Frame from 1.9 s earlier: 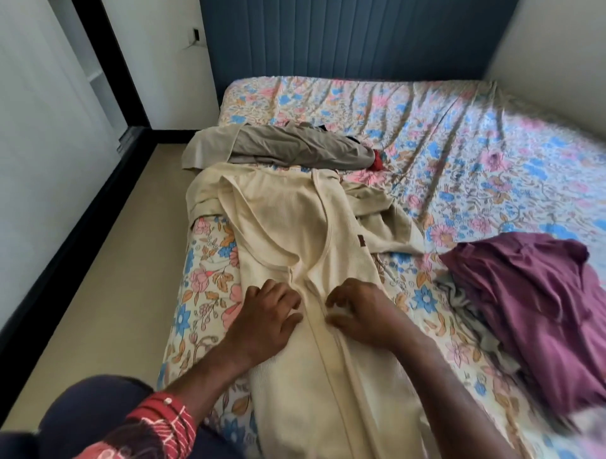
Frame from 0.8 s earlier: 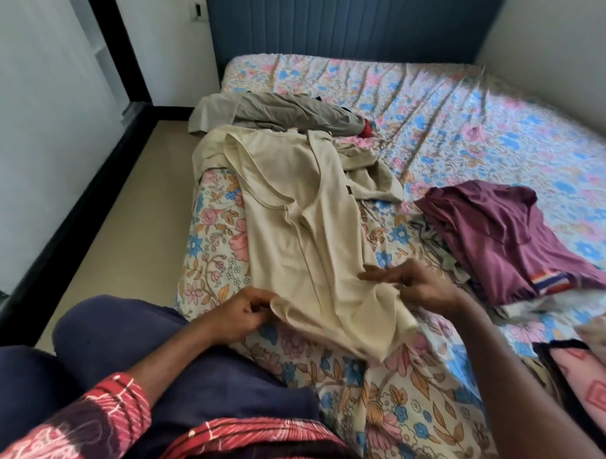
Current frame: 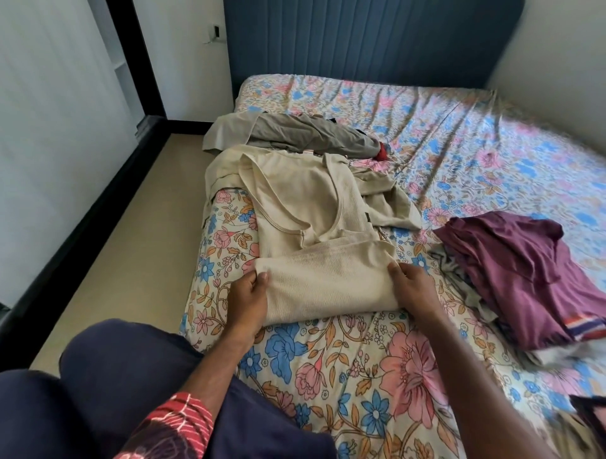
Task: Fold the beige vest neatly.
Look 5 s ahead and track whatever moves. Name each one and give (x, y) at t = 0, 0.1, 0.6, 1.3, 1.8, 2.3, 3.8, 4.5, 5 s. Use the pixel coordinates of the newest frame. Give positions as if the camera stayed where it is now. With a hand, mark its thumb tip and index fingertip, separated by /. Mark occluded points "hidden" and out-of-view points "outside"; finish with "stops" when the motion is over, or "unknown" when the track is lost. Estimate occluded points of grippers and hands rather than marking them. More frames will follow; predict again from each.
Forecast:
beige vest: (312, 237) (314, 238) (311, 238) (316, 283) (312, 270) (307, 273) (297, 303) (324, 267) (489, 298)
left hand: (265, 271)/(273, 287) (267, 274)/(269, 285) (303, 350)/(294, 284) (272, 323)/(269, 341) (266, 210)/(268, 211) (276, 211)/(247, 215) (226, 258)/(228, 298) (323, 198)/(320, 198) (562, 205)/(554, 187)
right hand: (391, 262)/(384, 274) (392, 265)/(393, 269) (384, 325)/(379, 284) (415, 327)/(409, 336) (364, 204)/(358, 205) (345, 212)/(362, 227) (324, 242)/(332, 255) (425, 226)/(417, 218) outside

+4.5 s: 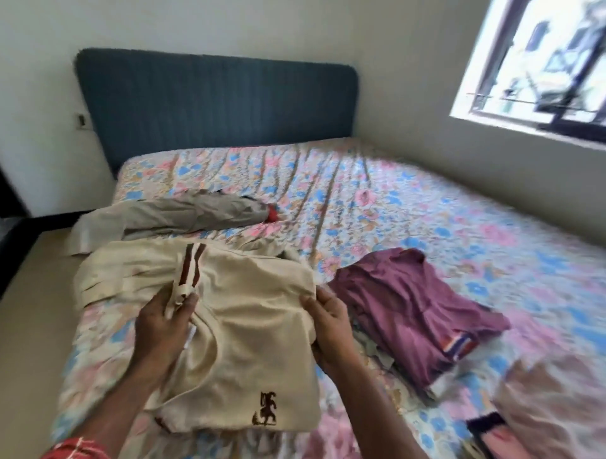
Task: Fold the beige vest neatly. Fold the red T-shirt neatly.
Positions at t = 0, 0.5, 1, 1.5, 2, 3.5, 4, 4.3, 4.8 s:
beige vest: (248, 341) (410, 313) (418, 309) stops
red T-shirt: (272, 214) (272, 214) (272, 214) (272, 214) (272, 214) (121, 245) (108, 240) (108, 240) (205, 257)
grey buttoned shirt: (175, 216) (175, 216) (175, 216) (175, 216) (175, 216) (214, 269) (201, 256) (207, 326) (221, 323)
black garment: hidden hidden hidden (227, 178) (227, 178) (260, 218) (216, 230) stops
cream long garment: (142, 265) (142, 265) (142, 265) (203, 251) (203, 249) (94, 286) (94, 286) hidden hidden
left hand: (204, 291)/(200, 293) (413, 241)/(404, 226) (338, 239)/(332, 248) (213, 260)/(215, 266) (219, 281)/(218, 256) (163, 277)/(152, 285) (167, 254)/(198, 275) (189, 315)/(185, 322) (243, 346)/(234, 305)
right hand: (307, 295)/(299, 289) (476, 309)/(488, 310) (357, 260)/(359, 256) (287, 274)/(290, 252) (271, 241)/(277, 232) (242, 251)/(257, 240) (220, 272)/(218, 271) (242, 320)/(242, 331) (241, 225)/(236, 226)

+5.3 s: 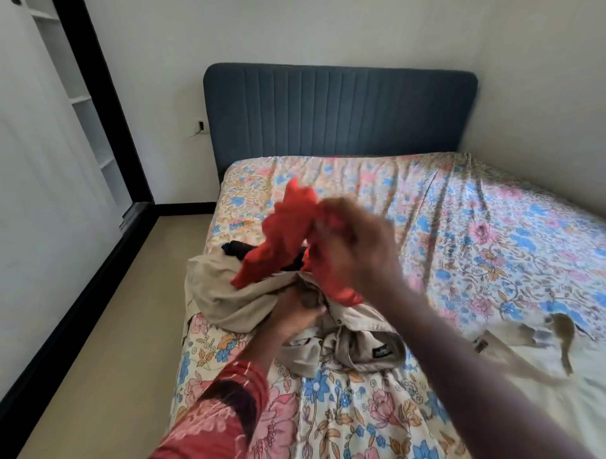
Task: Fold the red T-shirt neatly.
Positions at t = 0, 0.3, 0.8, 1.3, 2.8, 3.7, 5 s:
red T-shirt: (298, 237) (289, 346) (227, 426) (229, 428) (200, 458) (140, 247) (109, 223)
grey buttoned shirt: (303, 326) (354, 324) (307, 311) (298, 291) (317, 302) stops
left hand: (323, 310)/(316, 299) (230, 376)/(274, 385) outside/(172, 440) outside outside outside unknown
right hand: (324, 222)/(320, 215) (255, 457)/(256, 433) (315, 364)/(320, 340) (277, 335)/(299, 293) outside (49, 63)/(55, 118) outside

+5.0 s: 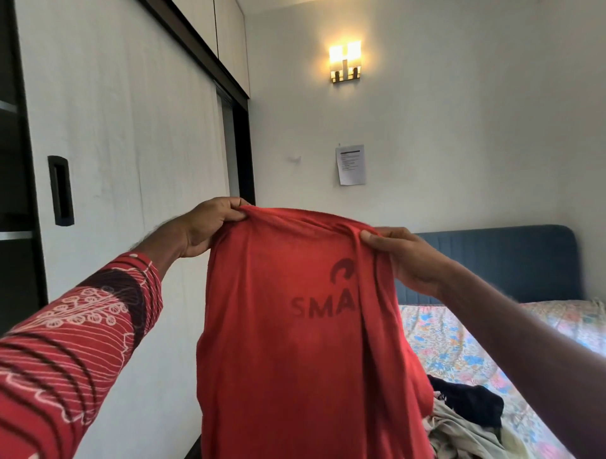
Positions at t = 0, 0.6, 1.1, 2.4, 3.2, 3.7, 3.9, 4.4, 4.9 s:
red T-shirt: (308, 341) (318, 351) (321, 358) (452, 334) outside outside outside outside outside
left hand: (244, 218)/(257, 218) (261, 219)/(252, 227) (246, 242)/(247, 232) (336, 201)/(277, 111) outside/(383, 407) outside/(388, 416) outside/(387, 422) outside outside
right hand: (359, 239)/(351, 248) (370, 220)/(376, 239) (402, 255)/(399, 244) (547, 159)/outside outside/(558, 430) (501, 456)/(524, 446) outside/(515, 448) outside (587, 424)/(587, 424)

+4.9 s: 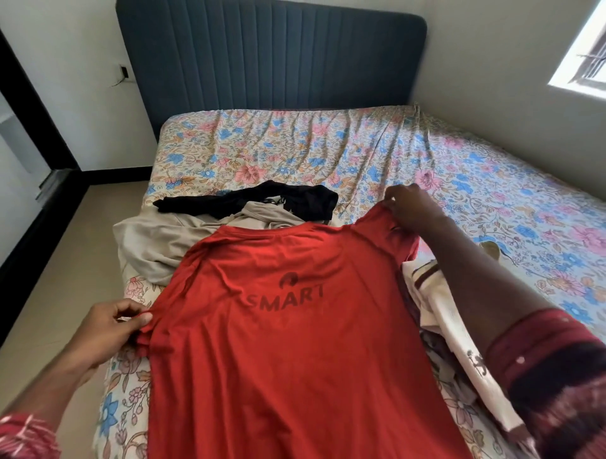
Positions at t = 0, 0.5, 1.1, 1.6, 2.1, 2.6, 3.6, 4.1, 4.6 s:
red T-shirt: (289, 350) (281, 353) (245, 375) (266, 343) (251, 362) (307, 377) outside (364, 451) (347, 426)
left hand: (145, 318)/(146, 317) (136, 337)/(117, 353) (132, 406)/(130, 430) (147, 377)/(133, 399) (174, 377)/(169, 380) (267, 420)/(252, 407) outside outside outside
right hand: (399, 205)/(398, 204) (243, 269)/(238, 269) (121, 282)/(122, 280) (120, 311)/(131, 294) (150, 237)/(144, 240) (293, 301)/(302, 286) outside/(259, 439) outside/(277, 413) (370, 309)/(361, 307)

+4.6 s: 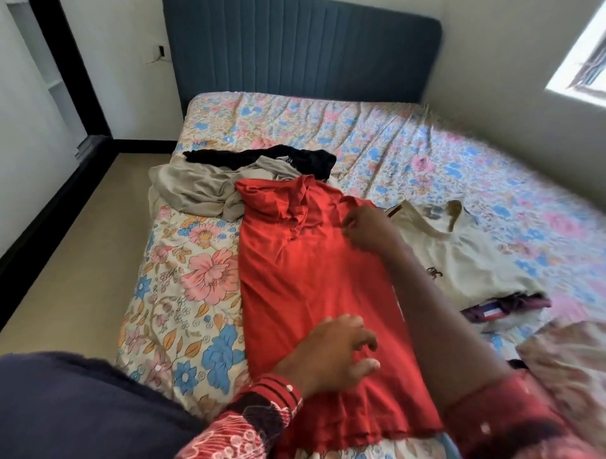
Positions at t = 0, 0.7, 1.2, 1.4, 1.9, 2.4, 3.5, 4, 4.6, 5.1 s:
red T-shirt: (322, 293) (317, 283) (317, 262) (302, 265) (293, 283) (296, 299) (282, 259) (281, 256) (279, 255) (282, 282)
left hand: (381, 358)/(377, 343) (417, 312)/(393, 302) (371, 298)/(365, 276) (323, 311)/(317, 290) (295, 335)/(288, 309) (272, 334)/(276, 326) (253, 303)/(254, 321) (245, 292)/(242, 302) (257, 341)/(262, 300) (234, 346)/(243, 357)
right hand: (351, 229)/(345, 229) (371, 211)/(383, 210) (360, 164)/(361, 160) (295, 154)/(298, 156) (306, 342)/(318, 330) (347, 396)/(341, 390) (327, 286)/(333, 306) (335, 277)/(343, 282) (332, 328)/(319, 301) (346, 330)/(350, 346)

